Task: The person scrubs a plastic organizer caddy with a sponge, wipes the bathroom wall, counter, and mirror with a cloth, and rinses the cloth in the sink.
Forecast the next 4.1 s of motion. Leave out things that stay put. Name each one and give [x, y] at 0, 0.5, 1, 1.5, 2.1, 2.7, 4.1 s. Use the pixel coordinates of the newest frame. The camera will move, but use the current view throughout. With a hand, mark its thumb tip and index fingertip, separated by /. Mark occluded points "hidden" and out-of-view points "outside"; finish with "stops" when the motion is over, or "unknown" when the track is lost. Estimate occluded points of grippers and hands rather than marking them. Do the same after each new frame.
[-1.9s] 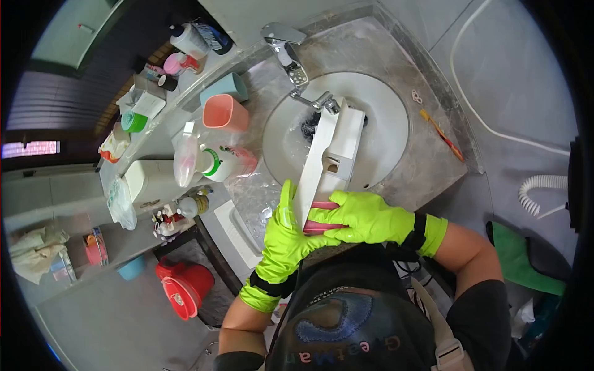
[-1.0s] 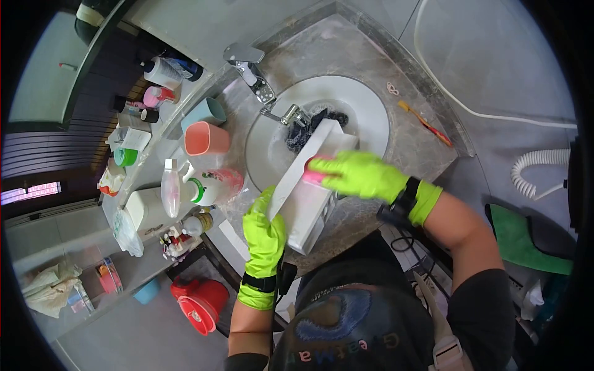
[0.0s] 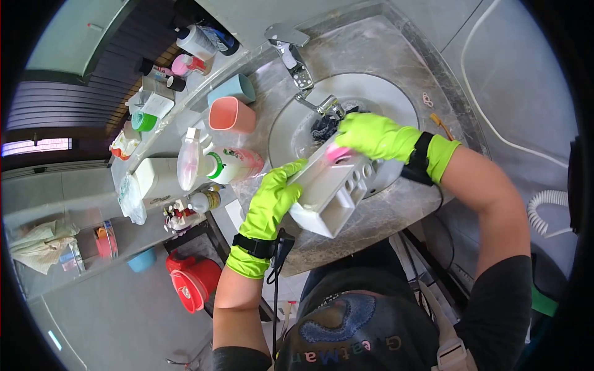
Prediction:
white plastic organizer caddy: [332, 187] [336, 191] [302, 194] [309, 195] [326, 161] [318, 152] [312, 154]
pink scrub brush: [340, 150] [370, 123] [398, 129] [375, 124] [372, 142] [375, 131] [368, 137]
left hand: [297, 190]/[301, 165] [283, 216]/[285, 188] [267, 226]/[268, 213] [263, 237]/[261, 218] [295, 162]/[284, 143] [306, 183]/[294, 161] [316, 187]/[297, 158]
right hand: [349, 148]/[341, 145] [383, 121]/[378, 111] [415, 130]/[396, 117] [399, 122]/[381, 112] [375, 148]/[374, 140] [385, 140]/[375, 127] [406, 156]/[377, 126]

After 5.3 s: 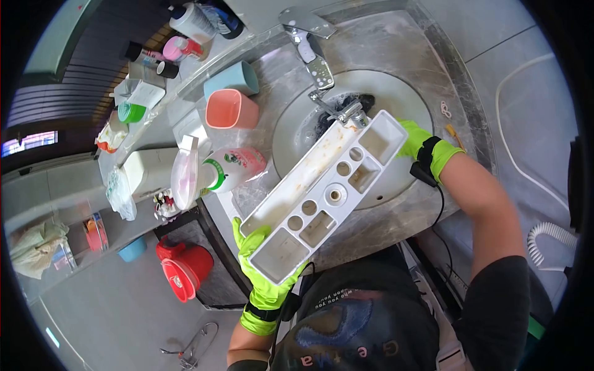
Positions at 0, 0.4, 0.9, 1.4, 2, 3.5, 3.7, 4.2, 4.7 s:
white plastic organizer caddy: [323, 193] [322, 202] [323, 203] [334, 157] [337, 171] [292, 208] [292, 208] [298, 213] [300, 205]
pink scrub brush: hidden [388, 111] [425, 139] [461, 109] [479, 109] [445, 85] [404, 1] outside [426, 55]
left hand: [309, 253]/[282, 234] [304, 263]/[263, 237] [303, 263]/[276, 240] [331, 213]/[294, 186] [337, 222]/[295, 198] [248, 261]/[223, 235] [250, 264]/[227, 235] [257, 247]/[243, 223] [253, 257]/[243, 233]
right hand: [386, 155]/[376, 132] [403, 135]/[393, 112] [427, 161]/[424, 133] [452, 134]/[463, 107] [339, 46]/[333, 17] [440, 99]/[440, 71] [399, 19]/outside [383, 3]/outside [424, 75]/[421, 49]

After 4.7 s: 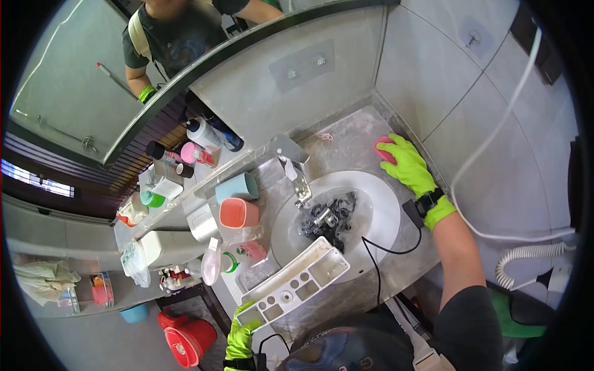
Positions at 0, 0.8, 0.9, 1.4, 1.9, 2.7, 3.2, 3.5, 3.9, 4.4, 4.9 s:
white plastic organizer caddy: [295, 283] [301, 270] [309, 265] [317, 242] stops
pink scrub brush: [385, 149] [412, 174] stops
dark cleaning cloth: [329, 219] [319, 218] [347, 204] [374, 154] [276, 65] [266, 71] [284, 55] [356, 81] [374, 125] [368, 121] [251, 81]
spray bottle with green collar: [234, 259] [234, 259] [234, 259] [234, 259] [234, 259] [234, 259] [234, 259] [227, 259] [214, 212] [239, 152] [222, 258]
left hand: [258, 323]/[250, 305] [280, 314]/[271, 300] [286, 312]/[274, 294] [312, 293]/[290, 269] [169, 302]/[145, 285] [244, 273]/[243, 269] [255, 274]/[241, 267] [243, 267]/[203, 242] [240, 208]/[227, 179] [267, 145]/[255, 137] [237, 247]/[225, 234]
right hand: [385, 167]/[381, 144] [337, 227]/[332, 212] [344, 200]/[347, 192] [376, 149]/[373, 139] [260, 85]/[251, 76] [260, 94]/[253, 67] [313, 60]/[298, 48] [360, 79]/[360, 68] [378, 122]/[378, 107] [371, 120]/[372, 103] [250, 102]/[237, 95]

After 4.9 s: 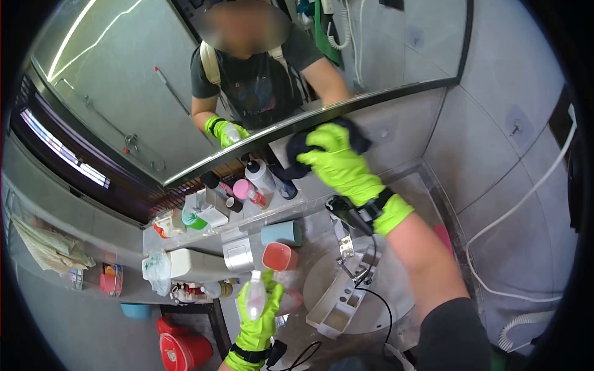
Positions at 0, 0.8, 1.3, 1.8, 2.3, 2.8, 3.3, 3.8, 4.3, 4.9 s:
dark cleaning cloth: [323, 145] [360, 133] [402, 162] [329, 146] [369, 156] [369, 176] [415, 169] [410, 186] [391, 190] [419, 169]
spray bottle with green collar: [263, 297] [245, 282] [247, 281] [247, 281] [248, 281] [246, 281] [247, 280] [247, 280] [247, 277] [250, 275]
left hand: [280, 290]/[271, 276] [249, 268]/[237, 260] [248, 266]/[240, 258] [250, 267]/[241, 257] [252, 268]/[242, 259] [250, 267]/[239, 257] [251, 266]/[241, 256] [251, 268]/[241, 258] [249, 262]/[242, 254] [252, 261]/[244, 252]
right hand: [317, 163]/[308, 155] [351, 153]/[340, 147] [407, 149]/[400, 158] [317, 158]/[306, 149] [367, 170]/[354, 163] [359, 183]/[358, 173] [420, 173]/[411, 166] [407, 194]/[407, 183] [389, 207]/[384, 192] [424, 181]/[415, 168]

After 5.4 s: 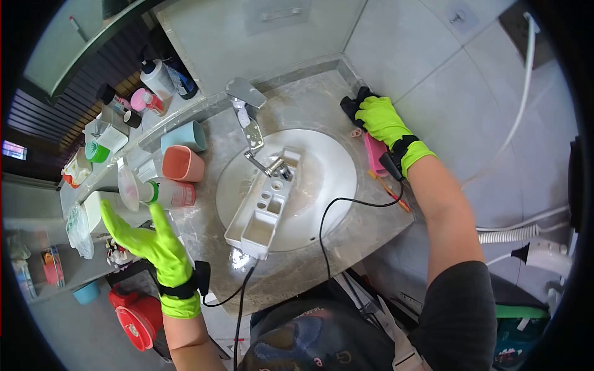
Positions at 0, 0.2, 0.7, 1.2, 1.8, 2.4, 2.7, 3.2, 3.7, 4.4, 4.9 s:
white plastic organizer caddy: [264, 204] [264, 204] [264, 204] [264, 204] [264, 204] [264, 204] [264, 204] [264, 204] [264, 204] [261, 207] [278, 222]
pink scrub brush: [375, 154] [375, 154] [375, 173] [364, 231] [301, 261] [209, 250] [211, 251] [207, 252] [193, 247] [209, 220] [203, 229]
dark cleaning cloth: [358, 106] [364, 120] [380, 137] [358, 136] [370, 157] [323, 234] [305, 210] [302, 224] [303, 213] [299, 197] [299, 197]
orange toothbrush: [390, 191] [390, 191] [390, 191] [376, 235] [330, 254] [214, 236] [219, 237] [215, 236] [217, 225] [229, 203] [224, 212]
left hand: [148, 203]/[109, 199] [301, 225]/[313, 207] [387, 208]/[392, 196] [358, 234]/[355, 229] [311, 269]/[301, 238] [222, 250]/[202, 231] [228, 255]/[210, 235] [227, 257]/[213, 236] [214, 249]/[188, 225] [226, 230]/[207, 205] [220, 234]/[213, 212]
right hand: [365, 122]/[359, 119] [368, 122]/[362, 110] [382, 146]/[380, 128] [359, 152]/[345, 139] [371, 168]/[366, 148] [321, 236]/[309, 216] [301, 195]/[299, 186] [307, 238]/[312, 227] [319, 206]/[323, 199] [281, 222]/[277, 212] [305, 209]/[299, 203]

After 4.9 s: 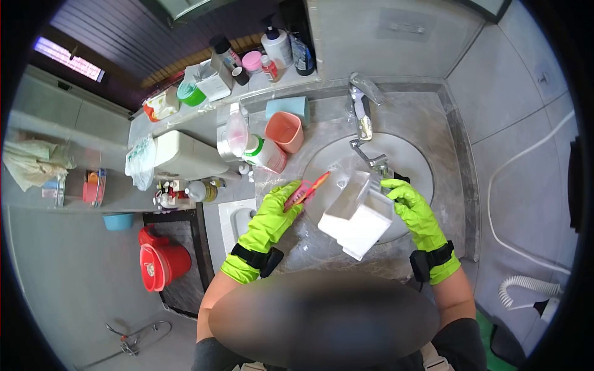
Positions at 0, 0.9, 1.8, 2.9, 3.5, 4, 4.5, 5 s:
white plastic organizer caddy: [357, 213] [414, 195] [316, 218] [343, 202] [343, 223] [445, 174] [441, 136] [465, 154]
pink scrub brush: [301, 194] [335, 186] [335, 186] [335, 186] [335, 186] [335, 186] [335, 186] hidden
orange toothbrush: [312, 188] [360, 177] [360, 177] [360, 177] [360, 177] [360, 177] [360, 177] hidden
left hand: [304, 206]/[303, 184] [361, 209]/[362, 192] [291, 254]/[275, 245] [319, 245]/[312, 218] [322, 281]/[321, 270] [433, 245]/[448, 233] [445, 217]/[461, 206] [377, 244]/[373, 218]
right hand: [390, 208]/[388, 200] [447, 217]/[439, 203] [394, 160]/[399, 133] [415, 222]/[424, 200] [383, 186]/[386, 171] [471, 235]/[464, 213] [463, 217]/[457, 199] [430, 236]/[434, 208]

